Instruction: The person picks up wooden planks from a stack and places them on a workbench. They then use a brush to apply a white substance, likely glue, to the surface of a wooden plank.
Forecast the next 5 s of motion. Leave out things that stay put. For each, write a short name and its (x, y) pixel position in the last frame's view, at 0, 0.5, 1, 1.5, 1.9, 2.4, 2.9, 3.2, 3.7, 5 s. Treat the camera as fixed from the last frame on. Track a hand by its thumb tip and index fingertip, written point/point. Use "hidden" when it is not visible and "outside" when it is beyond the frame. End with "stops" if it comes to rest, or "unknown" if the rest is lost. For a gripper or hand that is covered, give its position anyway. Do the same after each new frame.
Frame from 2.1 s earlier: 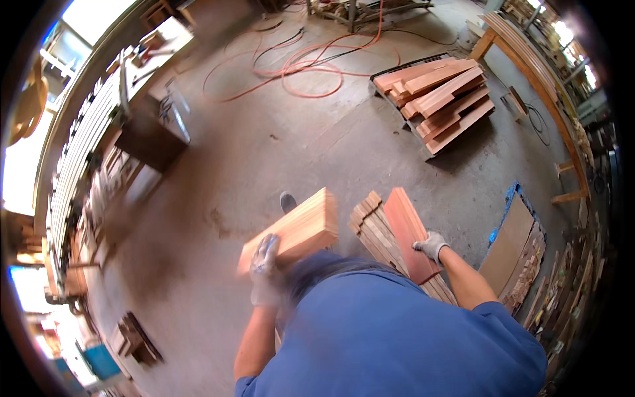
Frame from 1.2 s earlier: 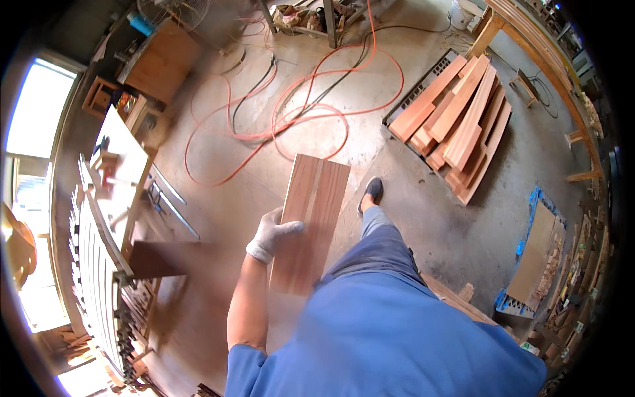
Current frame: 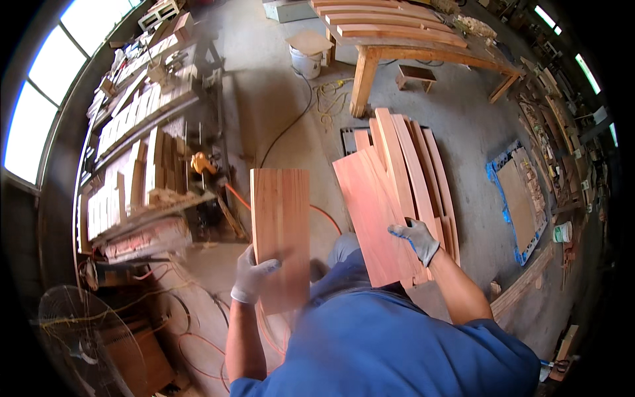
striped tan wooden plank: (282, 236) (268, 97) (253, 42) (246, 12) (245, 5) outside outside outside outside (374, 0)
reddish wooden plank: (377, 218) (335, 106) (301, 44) (282, 18) (271, 6) outside outside outside outside (357, 10)
left hand: (279, 263)/(275, 243) (272, 125)/(264, 121) (258, 58)/(251, 61) (245, 25)/(243, 27) (243, 15)/(240, 17) outside/(248, 1) outside outside outside (377, 6)/(377, 10)
right hand: (391, 228)/(398, 221) (346, 113)/(352, 117) (310, 47)/(316, 52) (285, 20)/(295, 25) (273, 8)/(279, 13) outside/(279, 2) outside outside outside (344, 7)/(341, 14)

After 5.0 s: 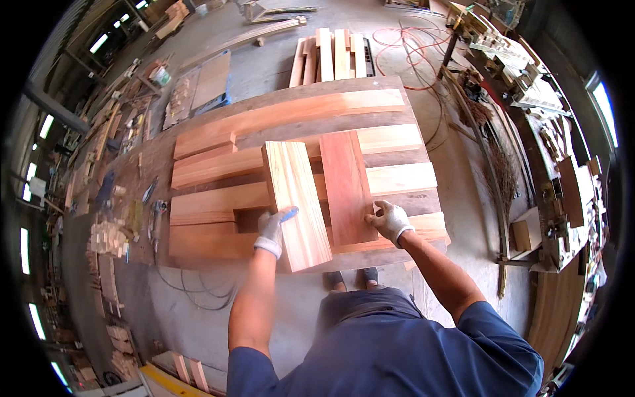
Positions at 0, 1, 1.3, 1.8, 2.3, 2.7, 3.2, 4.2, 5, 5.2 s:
striped tan wooden plank: (297, 204) (303, 194) (303, 186) stops
pinkish-brown wooden plank: (571, 196) (571, 196) (571, 196) (571, 196) (571, 196) (572, 193) (566, 187) (500, 193) (398, 177) (430, 171)
left hand: (291, 212)/(292, 208) (300, 211)/(284, 203) (309, 220)/(294, 204) (303, 240)/(298, 216) (303, 238)/(295, 217) (345, 262)/(324, 248) (455, 249)/(442, 234) (508, 225)/(492, 211) (412, 219)/(386, 207) (436, 220)/(416, 201)
right hand: (368, 217)/(376, 204) (365, 220)/(370, 210) (396, 247)/(400, 232) (470, 282)/(469, 279) (514, 267)/(513, 267) (571, 216)/(579, 213) (571, 204)/(579, 195) (520, 205)/(510, 201) (417, 184)/(417, 193) (442, 181)/(440, 189)

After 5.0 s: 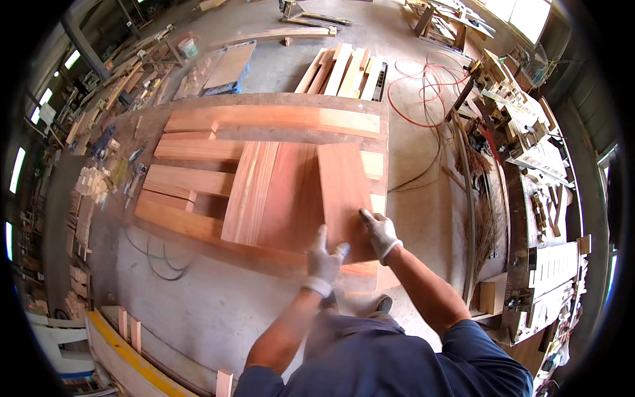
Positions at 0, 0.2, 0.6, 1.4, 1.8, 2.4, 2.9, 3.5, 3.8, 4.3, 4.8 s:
pinkish-brown wooden plank: (347, 201) (384, 205) (362, 207) (355, 202) stops
glue applicator with hopper and handle: (536, 132) (536, 132) (536, 132) (536, 132) (536, 132) (536, 132) (536, 132) (536, 132) (534, 132) (534, 136) (554, 148)
left hand: (346, 246)/(324, 227) (373, 255)/(357, 231) (358, 270)/(350, 247) (378, 275)/(358, 257) (421, 286)/(413, 275) (405, 298)/(399, 295) (445, 257)/(438, 253) (473, 198)/(468, 191) (505, 148)/(502, 139) (519, 153)/(513, 141) (515, 151)/(510, 133)
right hand: (363, 214)/(365, 223) (394, 218)/(392, 226) (375, 225)/(382, 229) (437, 265)/(435, 270) (486, 241)/(483, 245) (536, 176)/(532, 177) (522, 144)/(518, 147) (519, 128)/(515, 131) (528, 147)/(527, 151) (529, 154)/(531, 157) (551, 169)/(551, 172)

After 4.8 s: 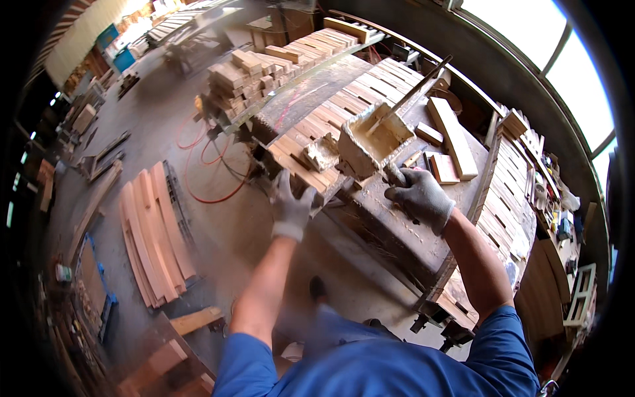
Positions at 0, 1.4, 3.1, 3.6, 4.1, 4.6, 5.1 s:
glue applicator with hopper and handle: (373, 141) outside outside outside outside outside outside
left hand: (315, 194)/(289, 174) outside outside outside stops
right hand: (392, 195)/(395, 197) outside outside outside outside outside outside

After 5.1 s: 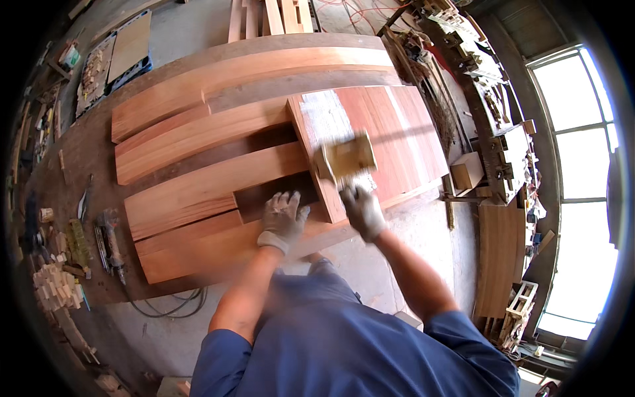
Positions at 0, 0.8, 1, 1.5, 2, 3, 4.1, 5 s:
glue applicator with hopper and handle: (347, 160) (309, 69) (307, 64) (370, 237) (321, 103) (381, 204) (415, 215) (391, 134)
left hand: (306, 208)/(296, 193) (308, 211)/(297, 196) (308, 210)/(297, 194) (309, 208)/(298, 192) (307, 211)/(296, 197) (305, 209)/(294, 196) (303, 208)/(294, 196) (293, 212)/(282, 197)
right hand: (343, 190)/(349, 199) (306, 101)/(309, 118) (305, 96)/(308, 111) (365, 264)/(368, 271) (323, 139)/(323, 141) (380, 235)/(380, 243) (408, 240)/(407, 254) (386, 169)/(388, 172)

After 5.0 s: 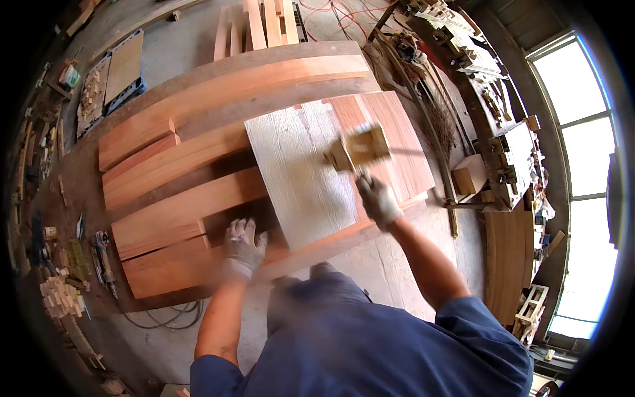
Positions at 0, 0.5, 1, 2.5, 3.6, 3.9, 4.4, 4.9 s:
glue applicator with hopper and handle: (361, 148) (384, 180) (373, 147) (425, 189) (399, 81) (434, 165) (401, 79) (461, 193)
left hand: (263, 235)/(252, 220) (261, 234)/(250, 219) (260, 237)/(248, 223) (253, 240)/(243, 226) (247, 242)/(238, 229) stops
right hand: (356, 187)/(360, 190) (384, 207)/(387, 225) (379, 191)/(375, 185) (425, 213)/(422, 216) (399, 113)/(401, 124) (433, 189)/(432, 196) (403, 107)/(404, 119) (459, 214)/(461, 228)

